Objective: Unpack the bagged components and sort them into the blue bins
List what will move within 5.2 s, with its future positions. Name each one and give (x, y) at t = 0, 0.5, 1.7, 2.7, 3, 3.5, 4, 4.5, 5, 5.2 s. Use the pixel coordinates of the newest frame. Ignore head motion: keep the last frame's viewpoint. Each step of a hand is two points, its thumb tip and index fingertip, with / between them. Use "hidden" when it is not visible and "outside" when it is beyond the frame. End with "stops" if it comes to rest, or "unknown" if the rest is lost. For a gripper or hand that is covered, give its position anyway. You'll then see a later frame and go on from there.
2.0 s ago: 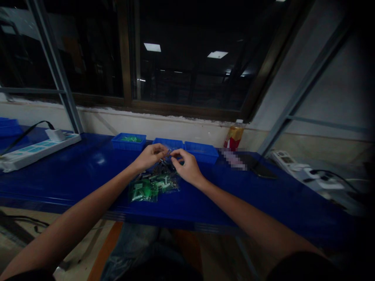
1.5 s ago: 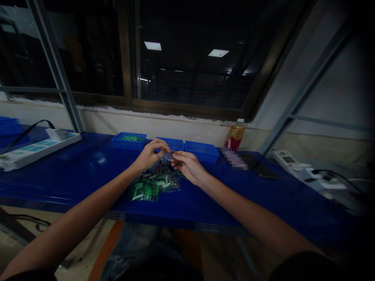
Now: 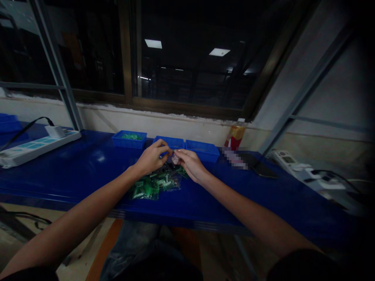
small clear plastic bag: (174, 158) (212, 132) hidden hidden hidden hidden hidden hidden hidden hidden
small dark metallic component: hidden hidden (169, 157) (172, 155) (174, 156) (174, 155) (168, 135) (161, 144) stops
left hand: (167, 155)/(172, 155) (158, 154)/(159, 153) (168, 158)/(166, 164) (171, 155)/(169, 160) (172, 159)/(173, 155) (171, 154)/(168, 160) (166, 134)/(167, 138) (160, 146)/(164, 142) (158, 144)/(156, 154) (159, 146)/(160, 147)
right hand: (176, 150)/(173, 154) (212, 134)/(209, 129) (171, 162)/(167, 158) (175, 157)/(173, 156) (176, 154)/(175, 159) (174, 158)/(173, 157) (168, 139)/(168, 139) (164, 143)/(164, 151) (160, 151)/(159, 148) (163, 147)/(162, 150)

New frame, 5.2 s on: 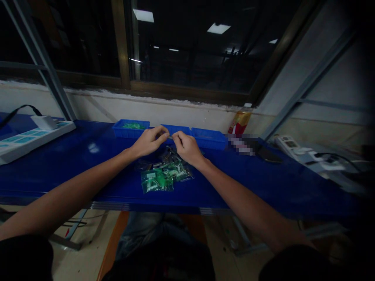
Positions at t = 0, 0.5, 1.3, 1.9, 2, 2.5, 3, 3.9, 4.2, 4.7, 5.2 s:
small dark metallic component: (171, 136) (171, 135) (185, 133) hidden hidden hidden hidden hidden hidden hidden hidden
small dark metallic component: hidden hidden (163, 150) (168, 142) (169, 140) (168, 138) (170, 139) (170, 139) (171, 138) (169, 137) (187, 134)
left hand: (169, 135)/(169, 137) (169, 134)/(168, 138) (163, 149)/(162, 148) (166, 140)/(164, 144) (166, 140)/(167, 141) (166, 138)/(167, 138) (168, 143)/(170, 137) (166, 141)/(169, 139) (170, 141)/(171, 137) (166, 138)/(166, 144) (165, 150)/(166, 146)
right hand: (173, 136)/(172, 140) (170, 139)/(170, 134) (183, 132)/(185, 134) (170, 144)/(170, 143) (171, 142)/(171, 143) (169, 143)/(170, 139) (172, 138)/(173, 145) (173, 136)/(175, 145) (174, 135)/(174, 144) (174, 137)/(174, 138) (186, 133)/(187, 134)

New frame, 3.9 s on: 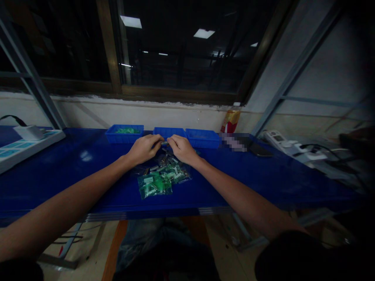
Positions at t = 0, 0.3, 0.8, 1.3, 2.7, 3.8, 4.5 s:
small dark metallic component: (165, 141) (166, 140) (164, 140) (181, 135) hidden hidden hidden
small dark metallic component: hidden hidden hidden (161, 152) (165, 139) stops
left hand: (161, 144)/(164, 142) (165, 143)/(166, 139) (161, 140)/(161, 147) (160, 153)/(162, 148) (165, 143)/(166, 139) (163, 138)/(165, 138) (162, 142)/(165, 139)
right hand: (167, 138)/(170, 147) (168, 137)/(169, 146) (169, 140)/(168, 140) (180, 135)/(181, 136) (165, 139)/(166, 140) (167, 143)/(166, 139) (167, 145)/(164, 145)

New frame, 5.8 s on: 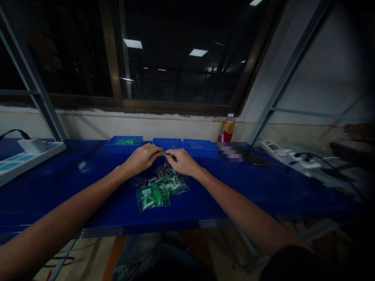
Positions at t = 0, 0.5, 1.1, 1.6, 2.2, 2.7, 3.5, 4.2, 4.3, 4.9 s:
right hand: (168, 156)/(163, 159) (165, 155)/(164, 151) (165, 153)/(164, 153) (165, 152)/(164, 151) (165, 153)/(163, 151) (166, 154)/(165, 151) (165, 155)/(164, 148) (166, 151)/(167, 157) stops

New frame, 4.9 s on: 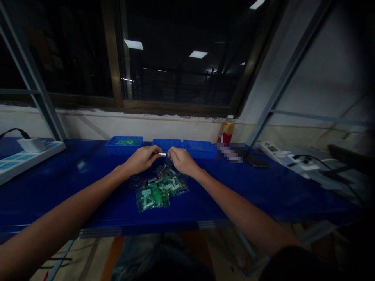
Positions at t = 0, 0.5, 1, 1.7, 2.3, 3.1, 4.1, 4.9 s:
small dark metallic component: (163, 155) (166, 151) (186, 143) hidden hidden hidden hidden hidden
left hand: (161, 155)/(162, 154) (163, 159)/(164, 157) (158, 169)/(158, 168) (161, 154)/(158, 153) (164, 153)/(162, 156) stops
right hand: (169, 152)/(168, 158) (171, 150)/(171, 151) (187, 143)/(188, 144) (167, 153)/(167, 153) (168, 150)/(167, 152) (165, 154)/(165, 156) (166, 151)/(168, 154) (168, 150)/(167, 157)

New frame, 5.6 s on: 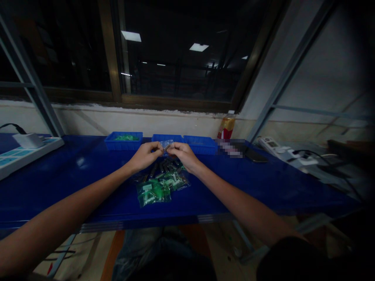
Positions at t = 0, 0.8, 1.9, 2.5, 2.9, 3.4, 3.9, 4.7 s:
small clear plastic bag: (166, 147) (164, 146) (162, 148) (165, 150) (164, 151) (163, 150) (163, 154) (209, 132)
left hand: (163, 151)/(162, 154) (164, 151)/(163, 153) (161, 148)/(160, 150) (166, 149)/(162, 152) (166, 150)/(161, 152) (165, 149)/(162, 152) (160, 154)/(160, 155) (153, 158)/(153, 158)
right hand: (167, 149)/(167, 152) (166, 147)/(168, 152) (166, 148)/(167, 149) (168, 146)/(168, 150) (167, 147)/(167, 148) (167, 148)/(167, 143) (165, 153)/(165, 151) (210, 130)/(212, 131)

